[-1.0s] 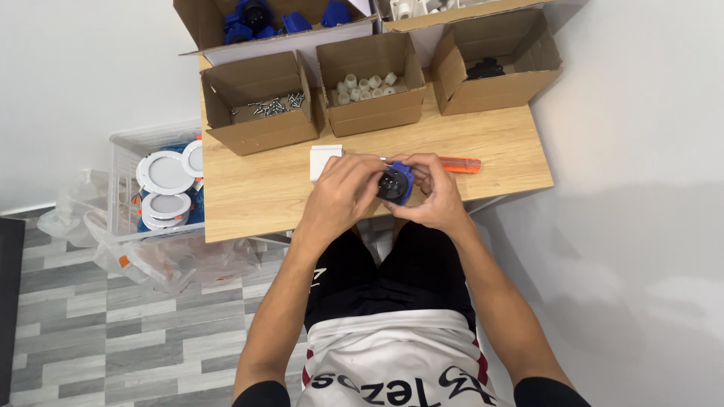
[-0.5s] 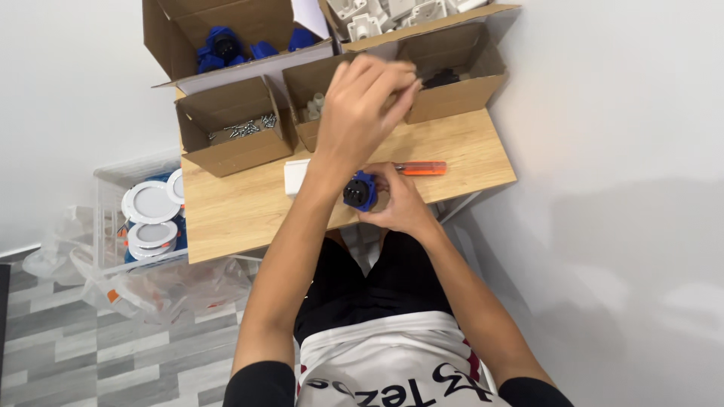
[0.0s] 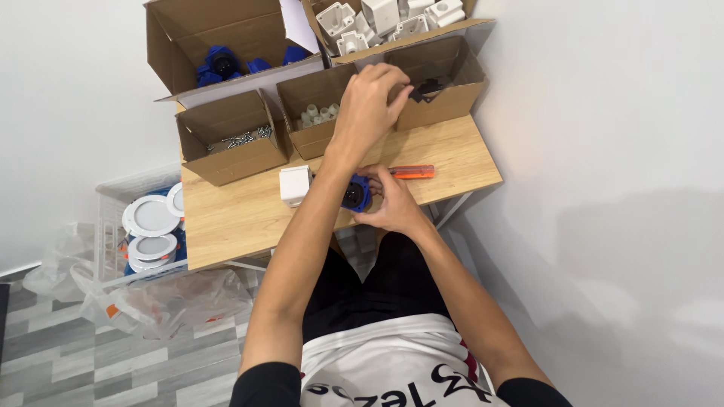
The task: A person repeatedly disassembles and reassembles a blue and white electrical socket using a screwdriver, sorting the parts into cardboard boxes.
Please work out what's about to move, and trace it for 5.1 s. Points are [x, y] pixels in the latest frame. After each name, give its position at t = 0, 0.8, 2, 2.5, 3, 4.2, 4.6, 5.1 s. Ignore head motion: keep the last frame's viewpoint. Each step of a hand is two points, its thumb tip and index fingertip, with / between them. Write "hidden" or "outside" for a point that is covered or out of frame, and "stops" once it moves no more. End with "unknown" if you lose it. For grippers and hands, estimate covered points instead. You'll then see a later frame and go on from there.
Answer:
blue socket with black terminal core: [356, 193] [361, 194] [327, 243] [330, 243] [339, 228] [340, 223] stops
orange-handled screwdriver: [397, 172] [397, 172] [397, 172] [384, 192] [403, 264] [383, 289] stops
left hand: [410, 90]/[408, 84] [433, 84]/[422, 70] [331, 258]/[309, 237] [309, 233]/[329, 221] [320, 213]/[341, 205] [329, 208]/[339, 206] stops
right hand: [353, 212]/[359, 175] [357, 212]/[361, 175] [358, 222]/[374, 186] [396, 200]/[391, 192] [413, 287]/[405, 257] [390, 309]/[383, 279] [393, 308]/[383, 279] [387, 307]/[382, 277]

